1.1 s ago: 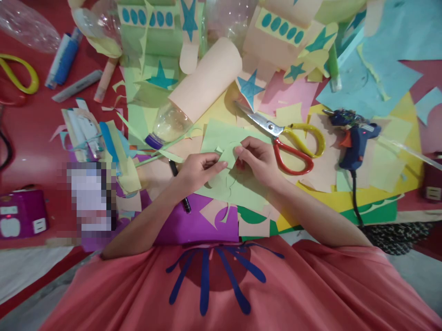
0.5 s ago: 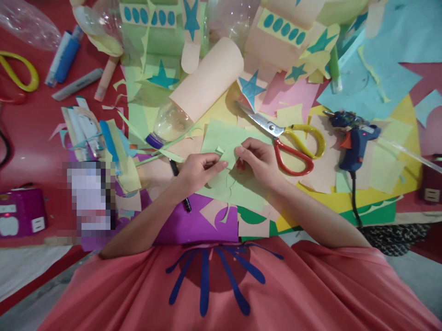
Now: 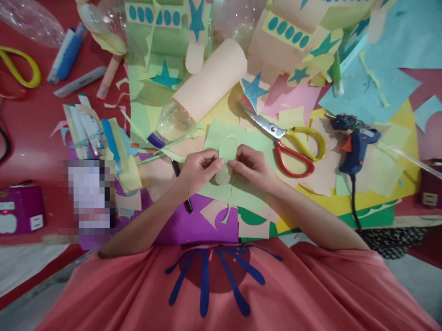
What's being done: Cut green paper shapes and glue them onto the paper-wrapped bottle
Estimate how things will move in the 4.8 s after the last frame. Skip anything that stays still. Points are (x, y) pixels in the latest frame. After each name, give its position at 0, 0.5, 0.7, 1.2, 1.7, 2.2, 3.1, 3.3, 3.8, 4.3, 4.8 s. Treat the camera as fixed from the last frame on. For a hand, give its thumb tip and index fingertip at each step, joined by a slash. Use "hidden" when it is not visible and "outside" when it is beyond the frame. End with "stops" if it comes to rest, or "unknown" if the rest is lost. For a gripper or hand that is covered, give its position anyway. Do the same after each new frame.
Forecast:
small rounded light green paper cutout: (225, 160) (227, 162) (229, 166) (229, 164) (227, 159) (228, 167) (230, 162) (230, 162) (229, 159) (229, 157) (236, 155)
left hand: (231, 161)/(210, 172) (233, 163)/(213, 174) (231, 164)/(214, 177) (231, 163)/(213, 176) (235, 160)/(212, 173) (236, 165)/(223, 165) (230, 160)/(223, 174) (230, 160)/(223, 175) (229, 156)/(222, 171) (208, 141)/(216, 162) (228, 164)/(233, 148)
right hand: (223, 162)/(238, 167) (227, 156)/(240, 166) (231, 152)/(241, 163) (228, 154)/(240, 162) (225, 159)/(239, 169) (223, 164)/(239, 172) (231, 159)/(236, 168) (232, 157)/(237, 167) (226, 163)/(236, 171) (230, 158)/(235, 165) (232, 154)/(238, 162)

